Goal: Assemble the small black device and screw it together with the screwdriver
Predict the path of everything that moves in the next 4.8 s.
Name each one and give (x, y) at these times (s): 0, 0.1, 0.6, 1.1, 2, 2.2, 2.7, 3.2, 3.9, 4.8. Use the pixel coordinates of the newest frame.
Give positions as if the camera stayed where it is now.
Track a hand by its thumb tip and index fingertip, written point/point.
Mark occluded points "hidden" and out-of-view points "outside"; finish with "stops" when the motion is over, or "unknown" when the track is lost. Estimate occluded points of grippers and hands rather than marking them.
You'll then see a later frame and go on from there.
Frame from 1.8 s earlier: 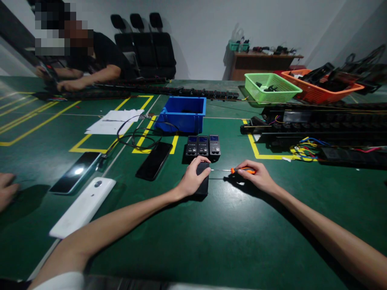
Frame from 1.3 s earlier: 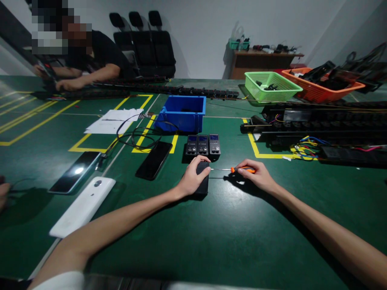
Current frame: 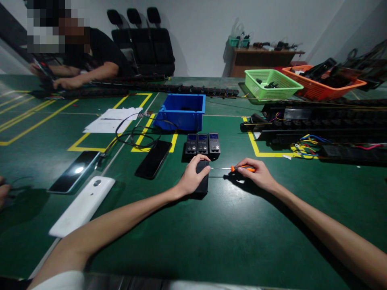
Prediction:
small black device: (203, 176) (203, 176) (203, 177) (202, 176) (201, 176) (201, 175) (218, 201) (218, 191) (209, 168) (205, 168)
orange and black screwdriver: (236, 169) (236, 169) (236, 169) (236, 169) (237, 168) (241, 161) (225, 176) (237, 173) (239, 158) (239, 174)
left hand: (209, 167)/(210, 162) (209, 167)/(210, 162) (209, 167)/(210, 161) (209, 167)/(210, 162) (208, 164)/(209, 160) (208, 168)/(207, 160) (219, 224)/(217, 231) (216, 221)/(218, 190) (215, 171)/(212, 152) (217, 174)/(208, 153)
right hand: (238, 170)/(237, 170) (238, 170)/(237, 170) (237, 174)/(237, 171) (238, 171)/(235, 171) (238, 173)/(238, 169) (243, 165)/(241, 163) (221, 213)/(214, 181) (227, 193)/(222, 176) (240, 168)/(229, 162) (239, 174)/(235, 175)

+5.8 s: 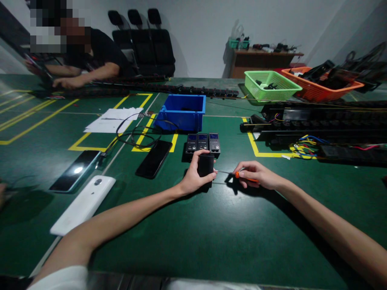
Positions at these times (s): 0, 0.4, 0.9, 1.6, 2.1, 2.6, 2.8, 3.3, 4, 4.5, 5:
orange and black screwdriver: (238, 175) (238, 177) (239, 175) (242, 169) (239, 169) stops
right hand: (239, 174)/(235, 176) (239, 176)/(236, 178) (238, 180)/(237, 179) (257, 152)/(246, 158) (241, 164)/(248, 174) (242, 172)/(242, 171) (250, 160)/(243, 165) (241, 164)/(245, 173) (245, 170)/(245, 168) (243, 162)/(245, 173) (242, 168)/(242, 170)

